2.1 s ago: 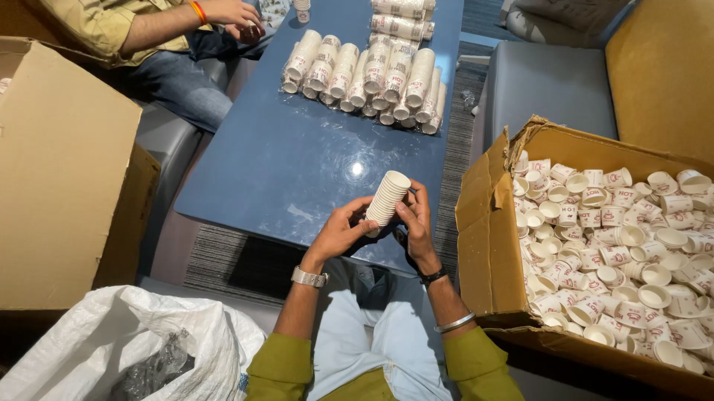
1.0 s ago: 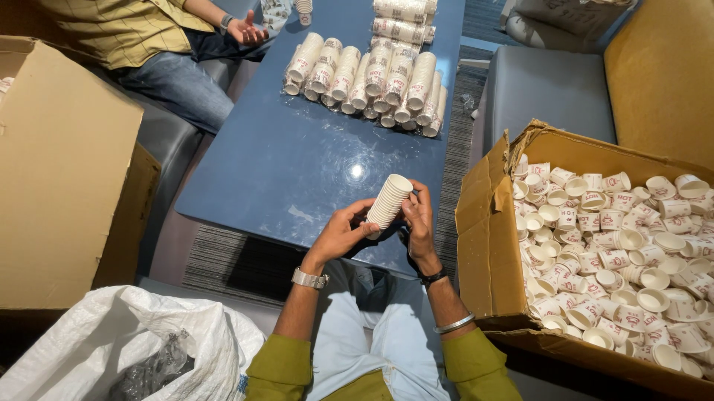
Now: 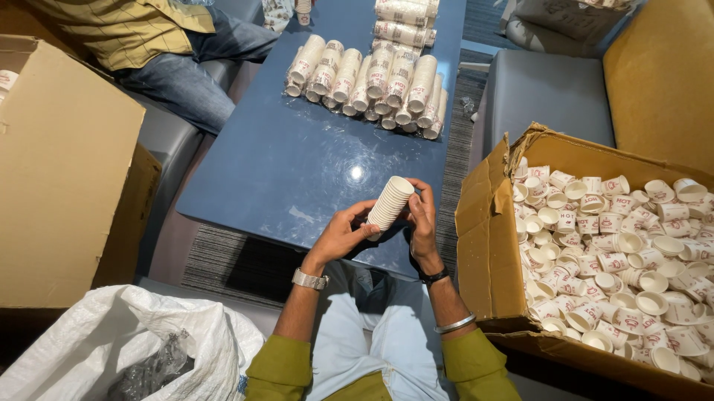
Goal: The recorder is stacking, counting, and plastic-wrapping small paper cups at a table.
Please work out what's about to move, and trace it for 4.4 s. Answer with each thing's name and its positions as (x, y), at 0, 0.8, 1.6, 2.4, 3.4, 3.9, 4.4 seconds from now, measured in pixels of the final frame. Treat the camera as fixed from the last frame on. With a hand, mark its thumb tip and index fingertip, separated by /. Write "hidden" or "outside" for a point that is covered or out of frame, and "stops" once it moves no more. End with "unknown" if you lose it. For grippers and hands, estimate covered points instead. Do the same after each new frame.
tall stack of paper cups: (389, 206) (400, 204) (383, 195) (383, 196) (377, 192) stops
single white paper cup: hidden hidden hidden (390, 241) (352, 222) (372, 206) (383, 177)
left hand: (380, 228)/(381, 202) (394, 226)/(388, 198) (390, 215)/(371, 187) (345, 205)/(354, 200) (338, 196)/(353, 212) (317, 196)/(344, 203) (360, 199)/(366, 181)
right hand: (415, 196)/(405, 182) (424, 199)/(427, 169) (517, 257)/(525, 253) (391, 261)/(396, 254) (405, 200)/(387, 185) (385, 226)/(373, 214) (392, 191)/(382, 180)

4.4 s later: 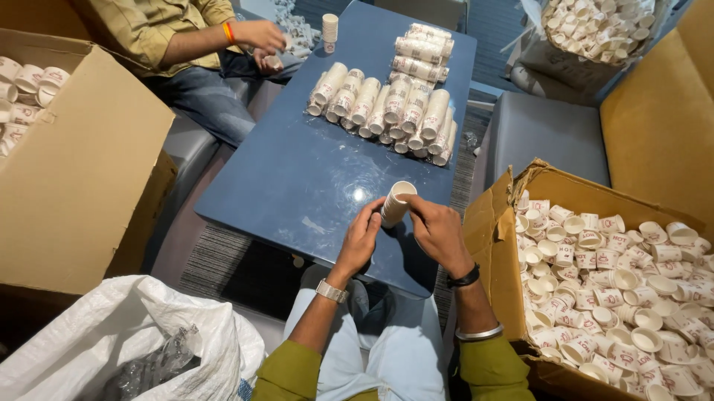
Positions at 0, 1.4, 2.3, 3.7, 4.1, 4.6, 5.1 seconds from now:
tall stack of paper cups: (397, 205) (434, 232) (430, 228) (440, 243) (439, 240) (425, 251) (412, 255)
left hand: (378, 213)/(384, 197) (113, 379)/(119, 354) (91, 339)/(92, 331) (372, 239)/(374, 229) (374, 218)/(374, 220) (382, 231)/(375, 230) (377, 226)/(378, 226)
right hand: (411, 207)/(401, 197) (465, 232)/(433, 217) (461, 230)/(431, 215) (468, 246)/(443, 230) (468, 243)/(442, 227) (454, 269)/(423, 241) (423, 266)/(406, 246)

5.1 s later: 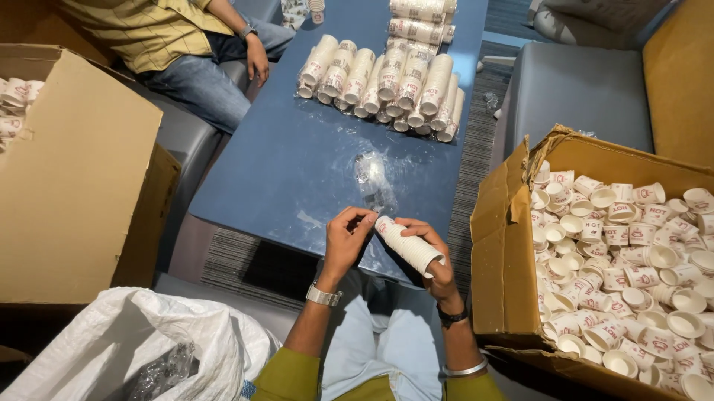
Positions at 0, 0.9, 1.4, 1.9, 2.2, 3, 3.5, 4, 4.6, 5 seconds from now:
tall stack of paper cups: (408, 246) (416, 241) (405, 241) (393, 231) (392, 221) (389, 213) (373, 218) (355, 206) (378, 222) (378, 223)
clear plastic sleeve: (374, 183) (364, 187) (374, 185) (374, 194) (384, 206) (389, 213) (373, 219) (365, 211) (378, 222) (378, 223)
left hand: (373, 215)/(374, 215) (377, 223)/(376, 219) (378, 228)/(376, 225) (388, 241)/(386, 236) (390, 245)/(391, 241) (348, 205)/(324, 183) (378, 223)/(369, 191) (356, 208)/(358, 198) (385, 231)/(380, 215) (390, 235)/(384, 216)
right hand: (423, 257)/(404, 235) (428, 253)/(414, 228) (412, 254)/(406, 224) (394, 248)/(391, 218) (397, 238)/(402, 214) (402, 231)/(404, 213) (403, 239)/(406, 217) (398, 253)/(410, 211) (399, 236)/(418, 227) (417, 235)/(426, 219)

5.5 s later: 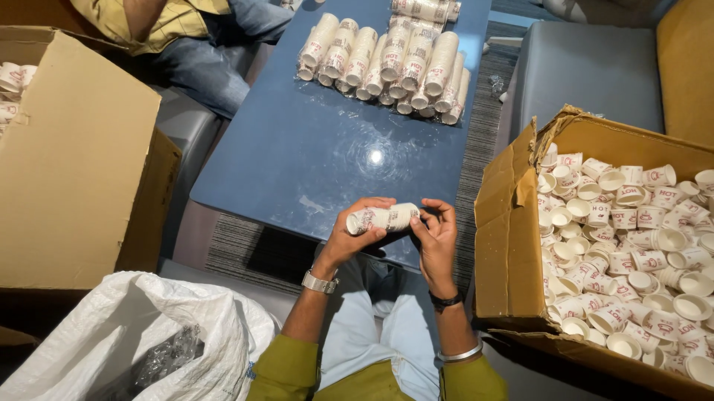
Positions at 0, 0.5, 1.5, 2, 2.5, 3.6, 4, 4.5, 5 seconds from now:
tall stack of paper cups: (383, 218) (386, 220) (379, 39) (374, 42) stops
clear plastic sleeve: (383, 218) (386, 220) (379, 39) (374, 42) stops
left hand: (385, 230)/(387, 203) (347, 240)/(372, 205) (386, 47)/(361, 44) (375, 82)/(365, 50) (372, 99)/(358, 77) (385, 202)/(376, 181) (381, 200)/(372, 179) (380, 200)/(371, 180) (381, 203)/(383, 174)
right hand: (414, 219)/(428, 202) (418, 217)/(427, 202) (388, 221)/(396, 213) (385, 224)/(396, 216) (384, 224)/(395, 215) (595, 228)/(596, 216) (603, 248)/(607, 237) (618, 240)/(608, 227) (533, 209)/(530, 190)

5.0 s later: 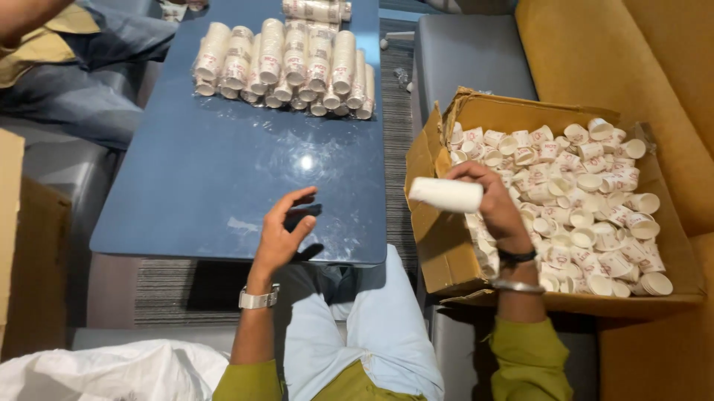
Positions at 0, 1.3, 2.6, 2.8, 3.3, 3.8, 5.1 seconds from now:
short stack of paper cups: (446, 195) (288, 201) (289, 209) (289, 209) (288, 207) (289, 208) (294, 207)
few nested paper cups: hidden (320, 193) (326, 190) (334, 187) (327, 181) (325, 185) (325, 192)
left hand: (316, 218)/(313, 189) (302, 200)/(297, 185) (305, 211)/(302, 193) (305, 207)/(300, 192) (302, 205)/(298, 191) (303, 205)/(299, 191) (310, 209)/(307, 190)
right hand: (455, 197)/(449, 180) (337, 203)/(327, 194) (320, 210)/(316, 205) (344, 193)/(343, 186) (341, 191)/(335, 181) (334, 189)/(330, 185) (338, 198)/(330, 190)

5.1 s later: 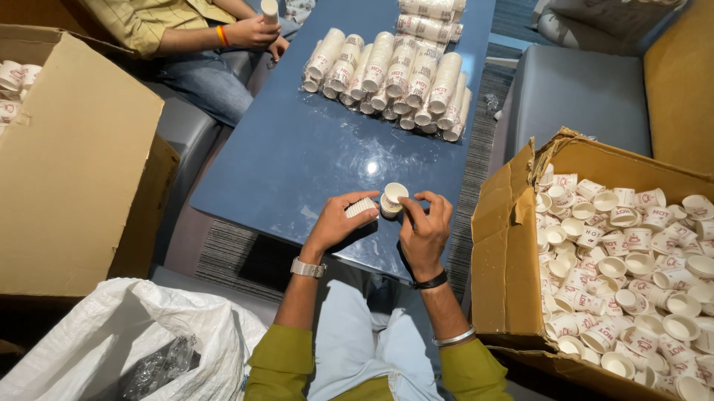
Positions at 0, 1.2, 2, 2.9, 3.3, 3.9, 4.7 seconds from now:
short stack of paper cups: (361, 208) (365, 206) (358, 205) (349, 198) stops
bunch of clear plastic sleeves: hidden hidden hidden hidden hidden outside (213, 122)
left hand: (377, 213)/(377, 194) (380, 203)/(380, 189) (373, 202)/(372, 189) (366, 196)/(363, 184) stops
right hand: (407, 209)/(402, 200) (583, 238)/(590, 228) (550, 294)/(559, 259) (136, 366)/(88, 361) (161, 400)/outside outside (238, 100)/(227, 82)

